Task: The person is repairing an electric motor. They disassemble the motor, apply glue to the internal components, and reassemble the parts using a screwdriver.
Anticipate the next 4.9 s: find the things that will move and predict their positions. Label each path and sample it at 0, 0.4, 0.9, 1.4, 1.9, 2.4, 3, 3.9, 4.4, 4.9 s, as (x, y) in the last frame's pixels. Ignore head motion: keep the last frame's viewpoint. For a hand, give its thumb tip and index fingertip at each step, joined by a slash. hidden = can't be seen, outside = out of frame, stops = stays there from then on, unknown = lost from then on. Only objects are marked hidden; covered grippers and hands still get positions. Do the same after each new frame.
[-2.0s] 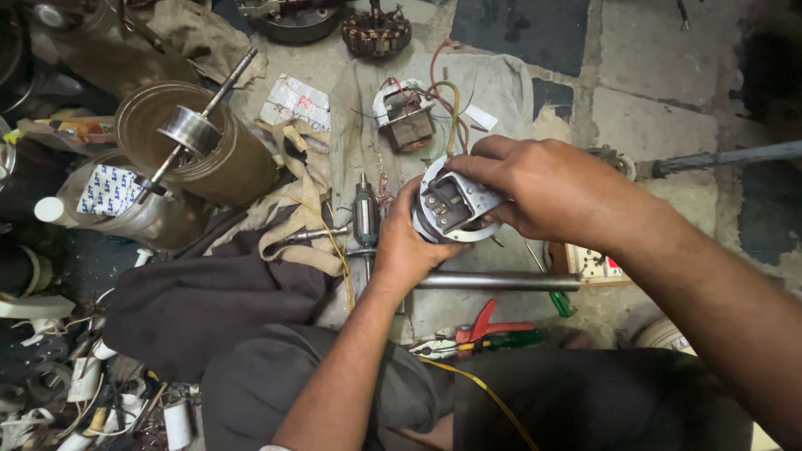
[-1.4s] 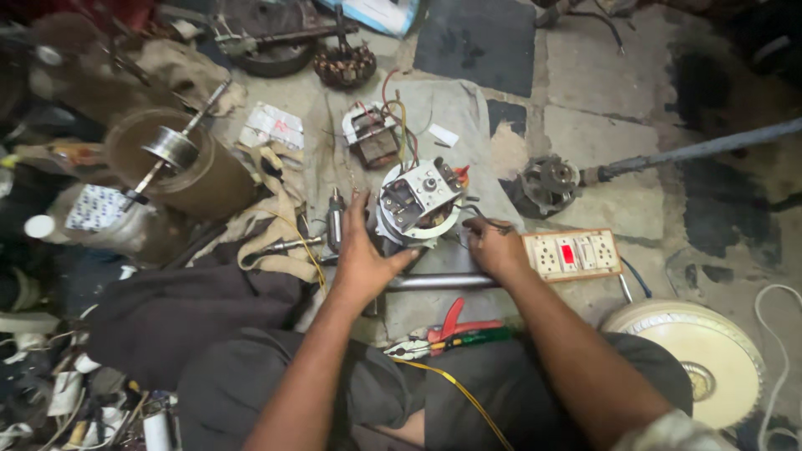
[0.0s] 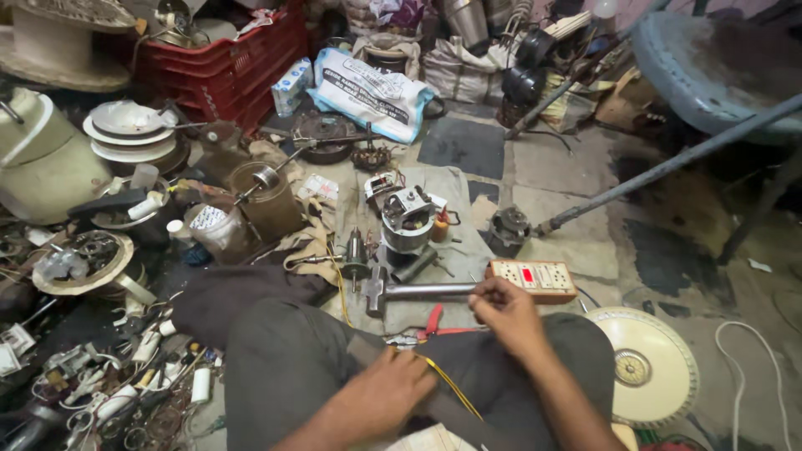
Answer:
left hand: (411, 410)/(421, 388) (423, 392)/(444, 377) (409, 284)/(409, 257) (407, 237)/(388, 201) (409, 239)/(390, 201) (407, 240)/(388, 205) (408, 240)/(389, 209) (410, 243)/(388, 211) (409, 242)/(389, 207) (391, 258)/(384, 251)
right hand: (473, 299)/(475, 296) (568, 330)/(572, 323) (458, 235)/(462, 221) (461, 188)/(452, 193) (440, 221)/(443, 217) (433, 216)/(435, 214) (433, 220)/(437, 219) (456, 250)/(455, 244) (439, 256)/(446, 250) (443, 242)/(442, 246)

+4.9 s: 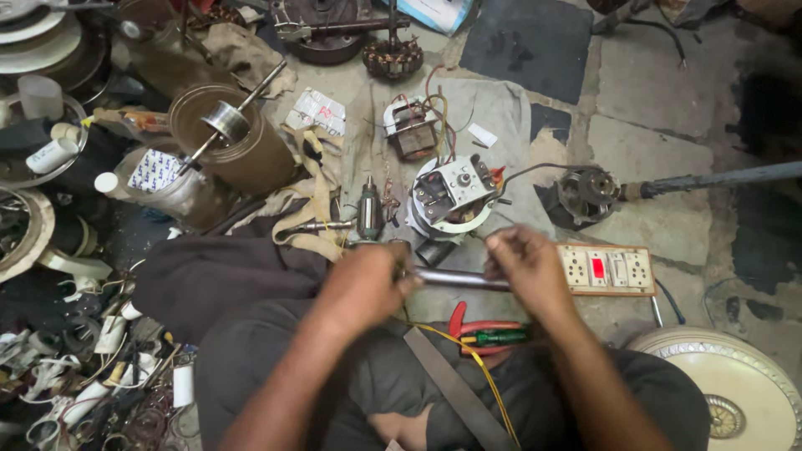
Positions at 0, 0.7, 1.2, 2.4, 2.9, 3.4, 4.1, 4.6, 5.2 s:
green-handled screwdriver: (541, 303) (541, 303) (541, 303) (541, 303) (535, 308) (529, 314) (509, 109) (430, 125) (431, 128)
left hand: (419, 283)/(408, 265) (381, 195)/(377, 182) (414, 180)/(417, 169) (414, 183)/(413, 171) (418, 182)/(422, 167) (422, 187)/(430, 177) (409, 183)/(418, 166) (402, 198)/(421, 167) (403, 200)/(420, 167)
right hand: (491, 243)/(489, 244) (493, 252)/(498, 238) (474, 240)/(496, 200) (536, 249)/(536, 239) (527, 258)/(530, 248) (524, 270)/(512, 267) (517, 113)/(526, 86) (449, 131)/(450, 63) (448, 141)/(446, 74)

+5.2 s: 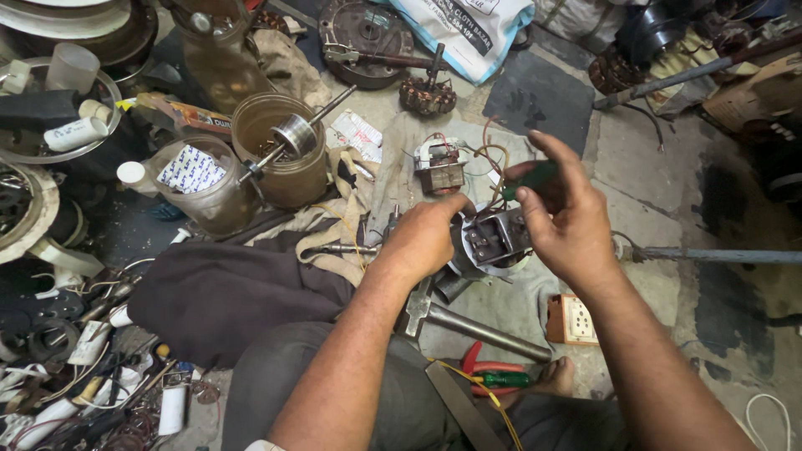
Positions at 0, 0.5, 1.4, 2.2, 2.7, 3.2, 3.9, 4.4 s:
green-handled screwdriver: (523, 183) (514, 186) (517, 192) (511, 198) (518, 192) (521, 197) (535, 189) (535, 192)
left hand: (447, 238)/(470, 209) (446, 234)/(461, 212) (448, 237)/(461, 212) (460, 247)/(465, 210) (481, 281)/(468, 212) stops
right hand: (519, 193)/(535, 134) (502, 192)/(513, 141) (515, 195)/(530, 140) (507, 199)/(517, 142) (501, 196)/(514, 147) (506, 197)/(519, 152) (515, 199)/(536, 147) (512, 201)/(521, 149)

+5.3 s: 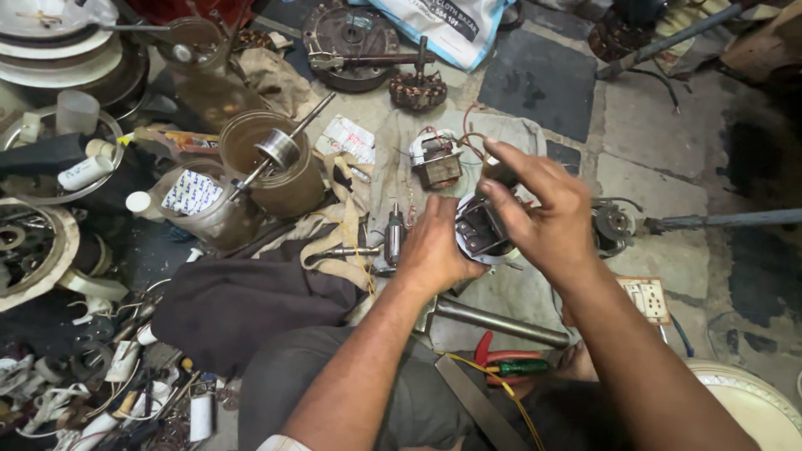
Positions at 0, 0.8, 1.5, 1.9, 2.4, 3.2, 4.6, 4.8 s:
electric motor with white ring and metal bracket: (482, 229) (482, 229) (488, 237) (503, 237) (503, 237) (489, 235) (471, 252) (466, 259)
green-handled screwdriver: (494, 178) (484, 178) (609, 194) (644, 274) (555, 278) (535, 264) (441, 199) (438, 206)
left hand: (482, 270)/(461, 204) (480, 267)/(458, 198) (459, 221)/(465, 206) (465, 218)/(461, 200) (446, 211)/(458, 197) (445, 213)/(457, 202) (480, 278)/(448, 215) (480, 278)/(452, 217)
right hand: (484, 184)/(490, 136) (487, 172)/(496, 118) (614, 176)/(639, 139) (647, 256)/(664, 217) (519, 290)/(555, 234) (508, 268)/(545, 222) (445, 214)/(466, 194) (444, 219)/(466, 201)

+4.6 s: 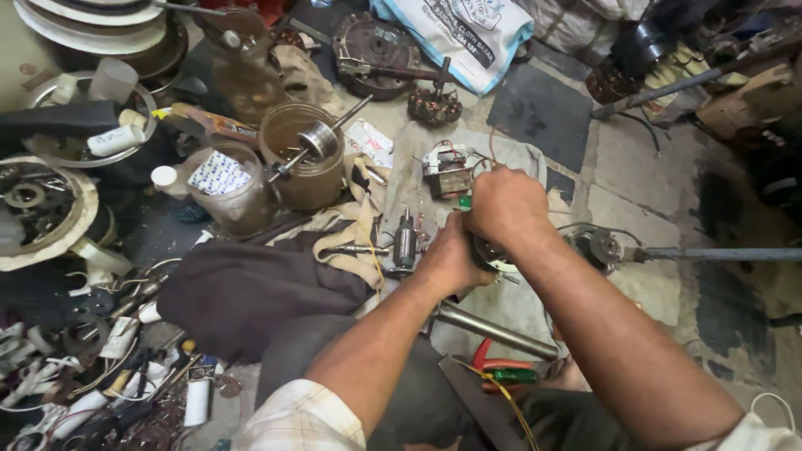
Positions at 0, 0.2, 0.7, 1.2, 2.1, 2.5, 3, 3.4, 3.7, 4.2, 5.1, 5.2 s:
electric motor with white ring and metal bracket: (491, 252) (485, 258) (486, 262) (485, 262) (483, 260) (504, 240) (504, 239) (504, 239) (502, 240) (501, 243) (507, 242) (508, 243)
green-handled screwdriver: (467, 202) (464, 208) (470, 206) (460, 210) (463, 204) (553, 264) (504, 291) (503, 284) (514, 275) (533, 285) (508, 283) (507, 284)
right hand: (471, 215)/(490, 200) (468, 219)/(490, 206) (457, 221)/(497, 207) (463, 218)/(482, 212) (459, 218)/(482, 205) (530, 256)/(544, 251) (496, 279)/(509, 274) (496, 284)/(507, 272) (491, 271)/(511, 269) (522, 277)/(527, 269) (494, 276)/(505, 270) (495, 275)/(509, 272)

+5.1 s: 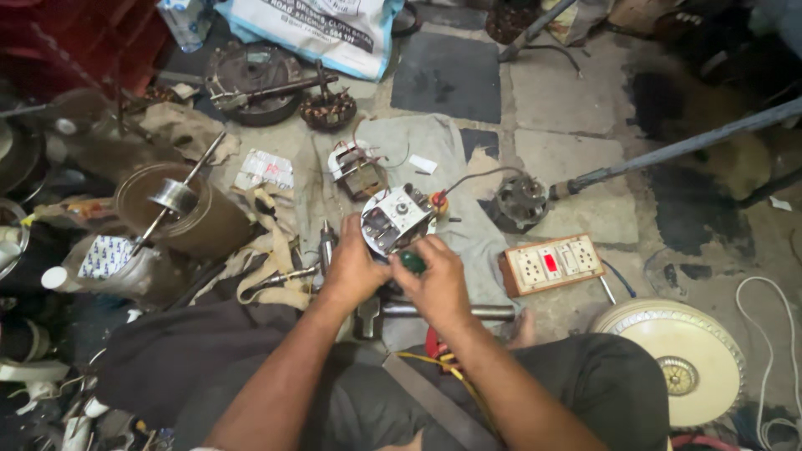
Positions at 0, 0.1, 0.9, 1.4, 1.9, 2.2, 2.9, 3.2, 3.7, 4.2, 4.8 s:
electric motor with white ring and metal bracket: (397, 222) (396, 223) (397, 213) (395, 208) (395, 201) (400, 203) (376, 210) (386, 211) (381, 220) (376, 224) (376, 225)
green-handled screwdriver: (410, 261) (409, 262) (415, 257) (416, 236) (416, 236) (475, 257) (488, 261) (518, 226) (521, 214) (458, 197) (442, 191)
left hand: (395, 261)/(367, 216) (395, 259)/(371, 216) (402, 261)/(369, 203) (403, 245)/(365, 201) (407, 242)/(361, 192) (421, 242)/(358, 180) (401, 241)/(346, 191) (407, 245)/(356, 193) (402, 248)/(351, 207) (395, 259)/(344, 219) (395, 262)/(344, 219)
right hand: (393, 259)/(403, 250) (394, 259)/(407, 250) (400, 263)/(409, 249) (407, 250)/(411, 235) (411, 244)/(406, 235) (440, 244)/(437, 227) (479, 265)/(482, 239) (518, 231)/(523, 214) (505, 223)/(516, 210) (454, 206)/(463, 152) (444, 201)/(447, 145)

